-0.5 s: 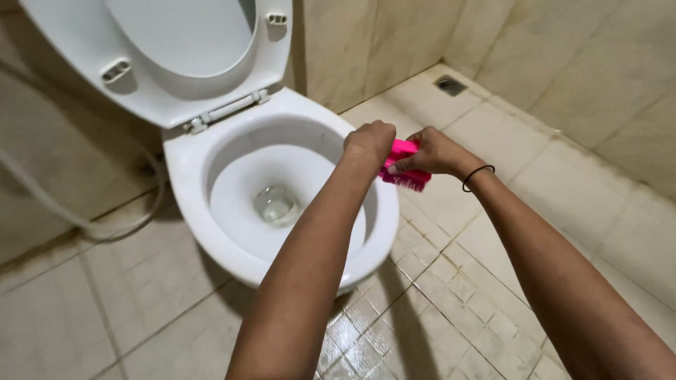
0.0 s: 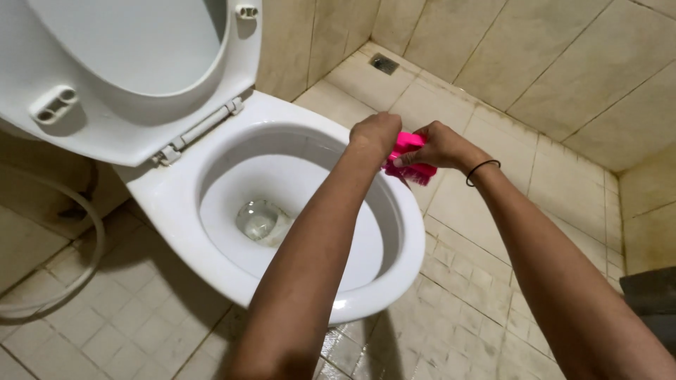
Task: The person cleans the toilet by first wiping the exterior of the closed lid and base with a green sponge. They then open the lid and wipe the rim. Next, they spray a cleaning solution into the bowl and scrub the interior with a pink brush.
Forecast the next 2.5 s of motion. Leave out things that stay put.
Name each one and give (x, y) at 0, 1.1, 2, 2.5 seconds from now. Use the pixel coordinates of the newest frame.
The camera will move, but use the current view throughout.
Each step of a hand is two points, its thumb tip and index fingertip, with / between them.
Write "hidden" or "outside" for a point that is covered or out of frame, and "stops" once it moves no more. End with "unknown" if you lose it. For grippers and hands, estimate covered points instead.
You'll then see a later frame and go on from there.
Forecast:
pink scrub brush: (410, 158) (401, 154) (366, 158) (358, 229)
left hand: (381, 153)/(388, 141) (373, 167)/(377, 144) (339, 168)/(344, 149) (334, 253)/(334, 230)
right hand: (400, 164)/(411, 157) (390, 166)/(400, 147) (358, 167)/(370, 149) (357, 243)/(358, 226)

